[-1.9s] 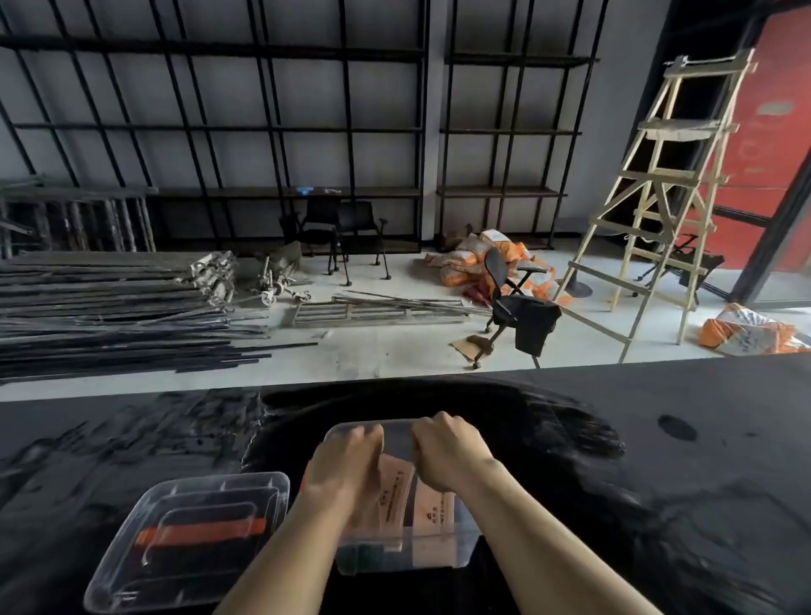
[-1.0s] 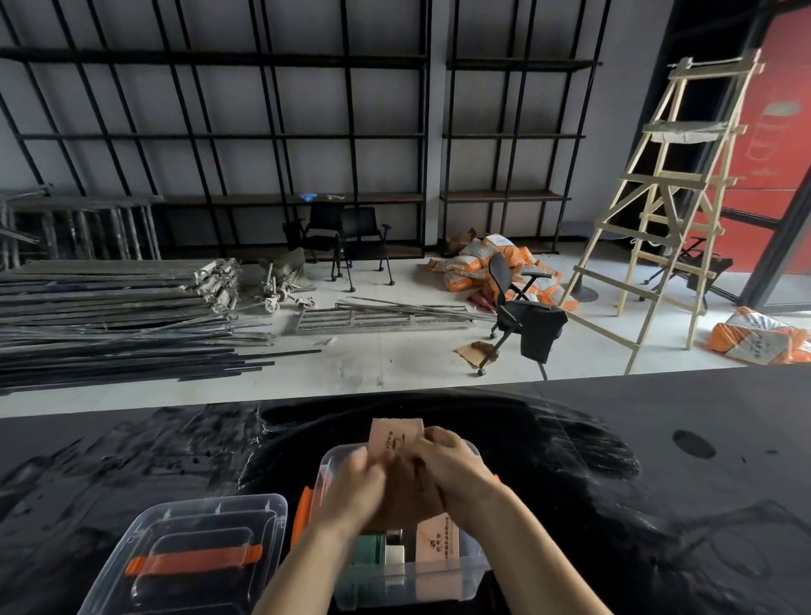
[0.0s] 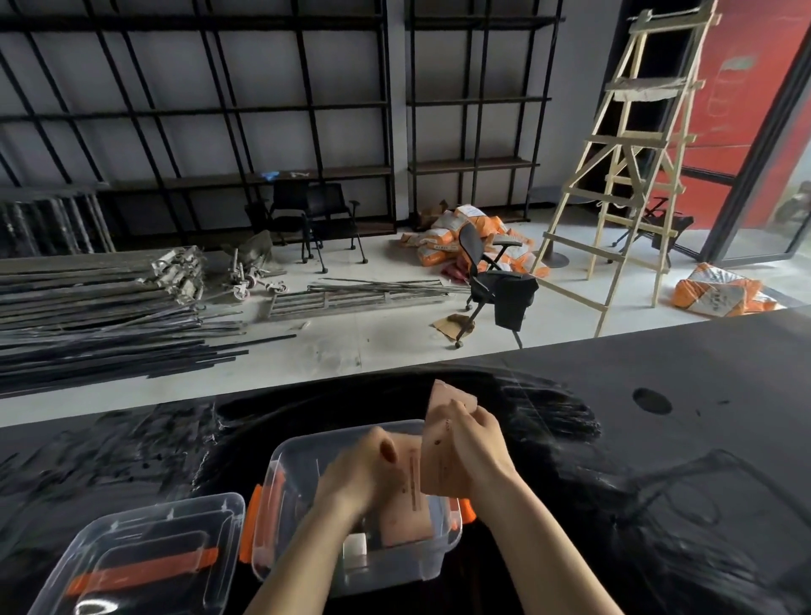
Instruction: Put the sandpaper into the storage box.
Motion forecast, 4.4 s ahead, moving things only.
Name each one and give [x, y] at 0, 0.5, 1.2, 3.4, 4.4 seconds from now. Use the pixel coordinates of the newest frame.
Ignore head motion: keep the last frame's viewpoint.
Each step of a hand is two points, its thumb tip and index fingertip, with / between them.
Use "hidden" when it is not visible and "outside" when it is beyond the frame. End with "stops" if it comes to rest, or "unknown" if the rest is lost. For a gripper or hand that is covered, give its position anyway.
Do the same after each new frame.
pinkish-brown sandpaper sheet: [446, 439] [392, 429] [373, 397] [415, 520] [417, 534]
pinkish-brown sandpaper sheet: [403, 489] [382, 433] [362, 404] hidden hidden
left hand: [387, 465]/[394, 460] [383, 407]/[384, 420] [320, 355]/[326, 381] [392, 528]/[387, 526] [387, 541]/[409, 512]
right hand: [447, 406]/[441, 416] [385, 405]/[375, 413] [390, 371]/[379, 386] [437, 460]/[434, 441] [436, 451]/[434, 441]

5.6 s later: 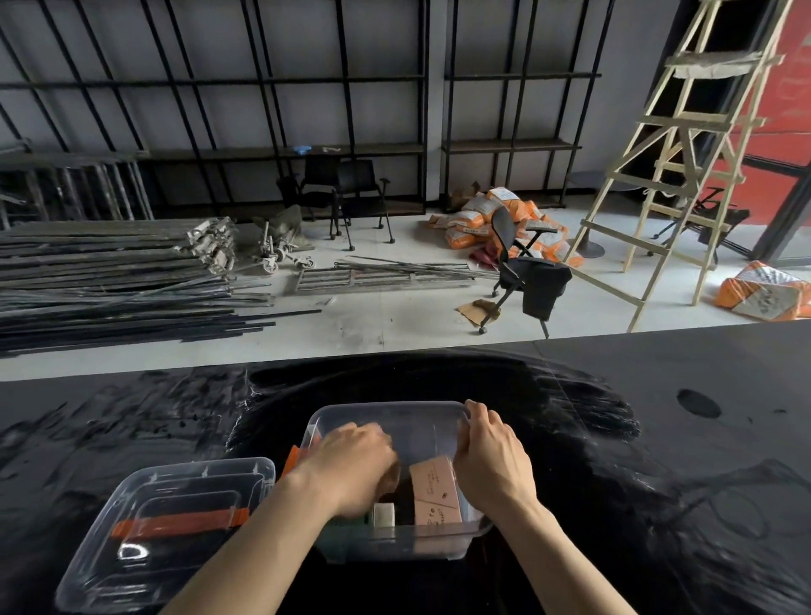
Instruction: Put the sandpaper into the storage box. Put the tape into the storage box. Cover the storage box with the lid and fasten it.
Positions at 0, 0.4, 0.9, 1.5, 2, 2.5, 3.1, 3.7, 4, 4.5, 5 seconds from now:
white tape roll: [384, 519] [384, 519] [376, 525] [316, 509] [325, 519] stops
clear lid with orange handle: [175, 527] [175, 527] [175, 527] [175, 527] [175, 527] [175, 527] [207, 521] [199, 412] [312, 348] [399, 334] [394, 395]
green round container: [348, 530] [352, 512] [333, 532] stops
dark metal cup: [348, 462] [348, 462] [348, 462] [348, 462] [348, 462] [293, 459] [352, 456] stops
left hand: [377, 473]/[386, 470] [368, 465]/[354, 444] [319, 424]/[320, 412] [317, 421]/[323, 414] [299, 417]/[305, 410] [249, 421]/[245, 411] [90, 523]/[60, 519] [47, 423]/[57, 445] [180, 342]/[185, 342] [287, 333]/[284, 316] [305, 404]/[292, 376]
right hand: [463, 411]/[468, 392] [466, 417]/[467, 393] [366, 506]/[381, 505] [351, 535]/[376, 488] [328, 416]/[333, 455] [274, 430]/[300, 445] [187, 515]/[249, 488] [215, 380]/[232, 370] [372, 319]/[363, 317] [492, 307]/[484, 318] [463, 355]/[466, 386]

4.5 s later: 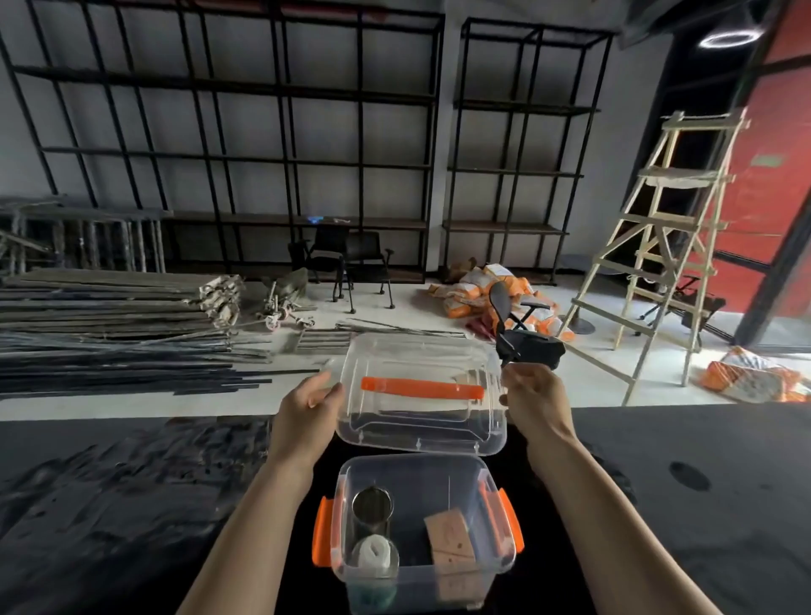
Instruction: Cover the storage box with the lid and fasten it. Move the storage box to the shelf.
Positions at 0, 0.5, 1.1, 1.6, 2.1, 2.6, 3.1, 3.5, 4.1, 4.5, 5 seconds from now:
pinkish-brown sandpaper sheet: [451, 545] [451, 545] [451, 545] [451, 545] [451, 545] [451, 545] [466, 542] [608, 598] outside hidden hidden
white tape roll: [374, 553] [374, 553] [374, 553] [374, 553] [374, 553] [374, 553] [405, 527] [537, 553] outside hidden hidden
clear lid with orange handle: [422, 393] [416, 450] [417, 507] [416, 495] [416, 489] [417, 488] [430, 494] [571, 520] outside hidden hidden
clear storage box with orange latches: [418, 533] [418, 533] [418, 533] [418, 533] [417, 518] [418, 517] [434, 522] [568, 554] outside hidden hidden
green round container: [373, 583] [373, 583] [373, 583] [373, 583] [373, 583] [373, 583] [387, 560] [510, 573] outside hidden hidden
dark metal cup: [373, 510] [373, 510] [373, 510] [373, 510] [373, 510] [373, 510] [392, 494] [525, 505] outside hidden hidden
left hand: [340, 385]/[334, 371] [349, 449]/[339, 423] [351, 499]/[350, 473] [355, 480]/[317, 467] [353, 472]/[337, 457] [353, 474]/[339, 455] [377, 475]/[366, 461] [506, 467]/[498, 459] outside unknown
right hand: [508, 373]/[500, 382] [483, 413]/[486, 440] [475, 480]/[495, 489] [469, 471]/[495, 499] [487, 466]/[492, 473] [484, 464]/[491, 465] [503, 474]/[510, 473] [681, 531]/[683, 539] unknown

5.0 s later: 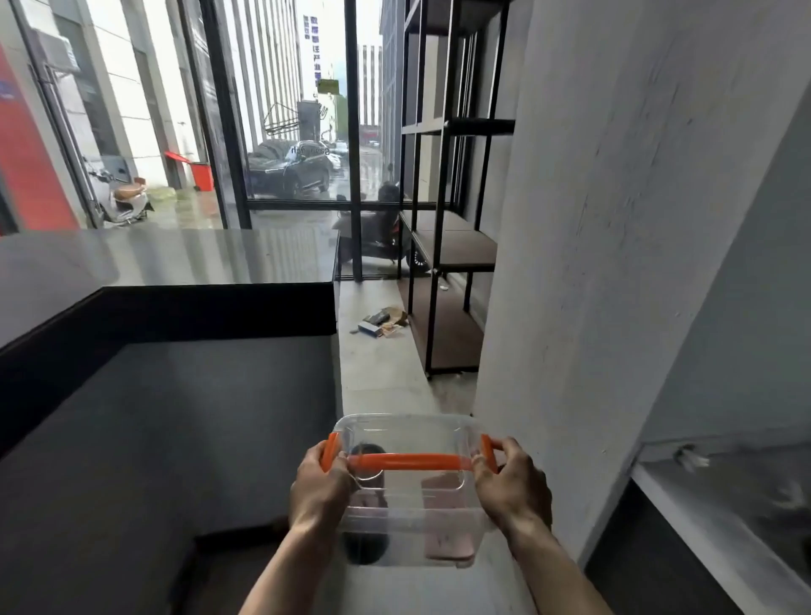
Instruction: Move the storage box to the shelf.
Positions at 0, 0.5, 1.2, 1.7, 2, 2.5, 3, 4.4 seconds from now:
pinkish-brown sandpaper sheet: [446, 516] [436, 352] [433, 264] [405, 236] [390, 222] [391, 212] [420, 207] [440, 229]
white tape roll: [365, 506] [392, 345] [406, 261] [384, 237] [371, 223] [375, 213] hidden [435, 227]
clear lid with orange handle: [409, 464] [417, 327] [420, 251] [394, 228] [380, 214] [383, 206] [418, 201] [442, 226]
clear storage box with orange latches: [409, 495] [416, 342] [420, 259] [394, 234] [381, 220] [383, 210] [417, 205] [440, 227]
green round container: [365, 538] [391, 360] [406, 270] [384, 244] [372, 228] [375, 217] [408, 210] [433, 227]
dark metal cup: [367, 465] [393, 325] [406, 250] [383, 228] [370, 215] [375, 206] [411, 201] [442, 224]
left hand: [348, 436]/[342, 443] [379, 305]/[374, 316] [396, 239]/[392, 247] [374, 220]/[373, 227] [364, 207]/[362, 215] [369, 199]/[367, 204] [407, 194]/[408, 197] [437, 221]/[438, 226]
right hand: [472, 444]/[483, 438] [451, 315]/[461, 316] [441, 240]/[445, 243] [409, 218]/[412, 221] [395, 207]/[397, 208] [395, 200]/[398, 201] [428, 199]/[431, 201] [443, 224]/[450, 231]

